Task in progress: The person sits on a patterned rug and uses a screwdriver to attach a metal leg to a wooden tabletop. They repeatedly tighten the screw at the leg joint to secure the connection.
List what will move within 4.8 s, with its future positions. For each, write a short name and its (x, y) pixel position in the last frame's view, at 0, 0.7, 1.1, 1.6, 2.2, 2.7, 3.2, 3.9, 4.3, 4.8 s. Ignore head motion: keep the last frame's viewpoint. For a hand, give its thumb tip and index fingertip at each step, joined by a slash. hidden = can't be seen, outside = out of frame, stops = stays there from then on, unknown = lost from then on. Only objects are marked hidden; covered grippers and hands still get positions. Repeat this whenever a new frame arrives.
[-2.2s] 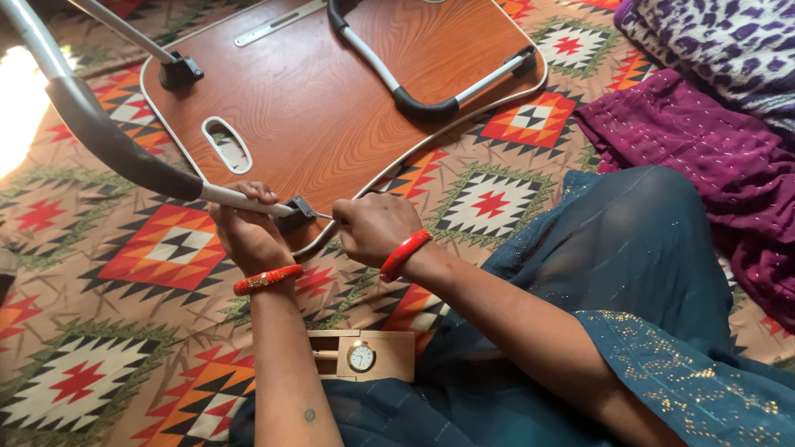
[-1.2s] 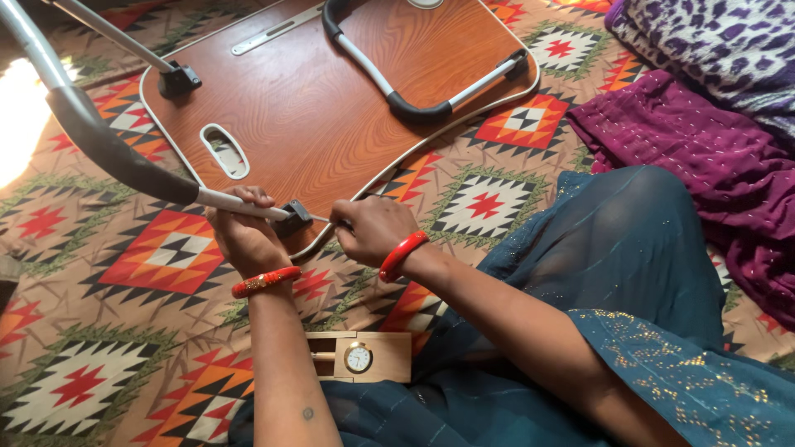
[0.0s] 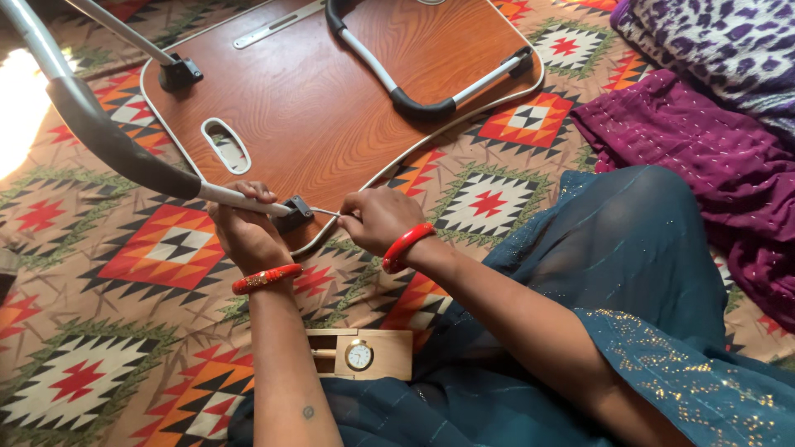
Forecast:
right hand: (340, 220)/(347, 218) (339, 225)/(349, 224) (334, 227)/(341, 225) (337, 225)/(337, 223) (337, 225)/(338, 221) (335, 229)/(339, 225) (334, 234)/(341, 228) (343, 240)/(341, 227) (341, 226)/(342, 222) (343, 227)/(343, 224)

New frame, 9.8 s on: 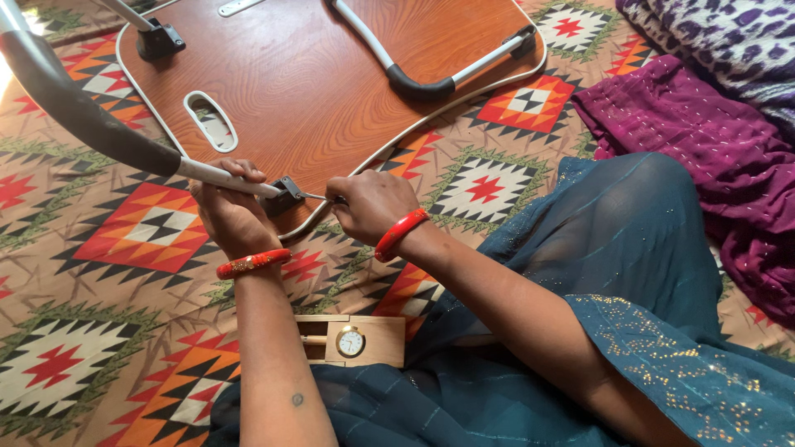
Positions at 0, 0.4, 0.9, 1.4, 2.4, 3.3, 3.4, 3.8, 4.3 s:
black-handled screwdriver: (325, 197) (324, 198) (320, 198) (320, 198) (336, 177) (333, 161) (331, 162) (320, 165) (312, 166)
right hand: (336, 206)/(336, 200) (337, 206)/(332, 200) (341, 205)/(333, 203) (343, 206)/(333, 202) (345, 171)/(338, 153) (350, 149)/(338, 127) (350, 152)/(333, 124) (337, 160)/(323, 113) (327, 166)/(306, 138)

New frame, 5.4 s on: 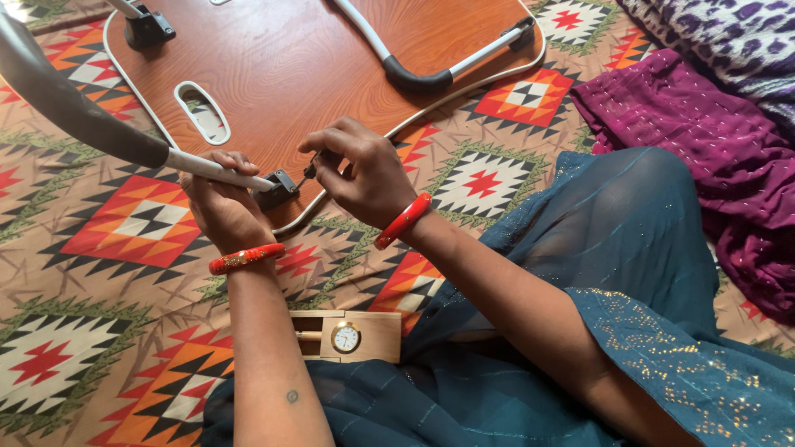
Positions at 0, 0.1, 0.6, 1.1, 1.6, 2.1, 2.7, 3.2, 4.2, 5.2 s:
right hand: (319, 164)/(306, 150) (321, 163)/(307, 146) (327, 153)/(315, 138) (329, 152)/(317, 137) (328, 151)/(320, 136) (328, 151)/(322, 135) (325, 149)/(324, 135) (326, 150)/(323, 136) (329, 153)/(320, 138) (324, 155)/(316, 142)

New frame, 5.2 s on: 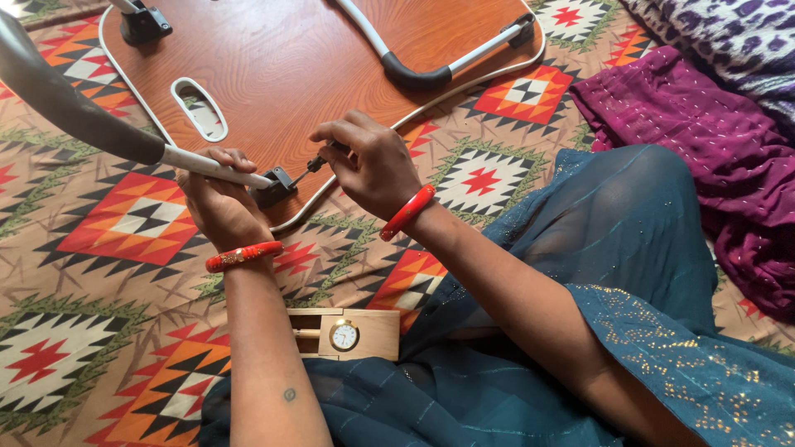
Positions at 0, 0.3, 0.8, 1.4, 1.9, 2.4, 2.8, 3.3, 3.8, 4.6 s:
black-handled screwdriver: (317, 163) (314, 164) (317, 162) (315, 168) (303, 171) (314, 166) (315, 169) (315, 173) (311, 172) (301, 183)
left hand: (189, 160)/(215, 166) (188, 159)/(215, 166) (188, 159)/(214, 165) (183, 159)/(213, 163) (178, 161)/(211, 165) (165, 164)/(213, 163) (173, 160)/(208, 163) (173, 155)/(200, 166) (186, 156)/(205, 168) (192, 160)/(210, 169)
right hand: (324, 150)/(316, 136) (321, 151)/(313, 141) (324, 150)/(317, 139) (321, 163)/(316, 153) (316, 160)/(335, 155) (317, 162)/(339, 163) (319, 170)/(344, 179) (323, 176)/(344, 165) (330, 176)/(340, 169) (327, 170)/(336, 172)

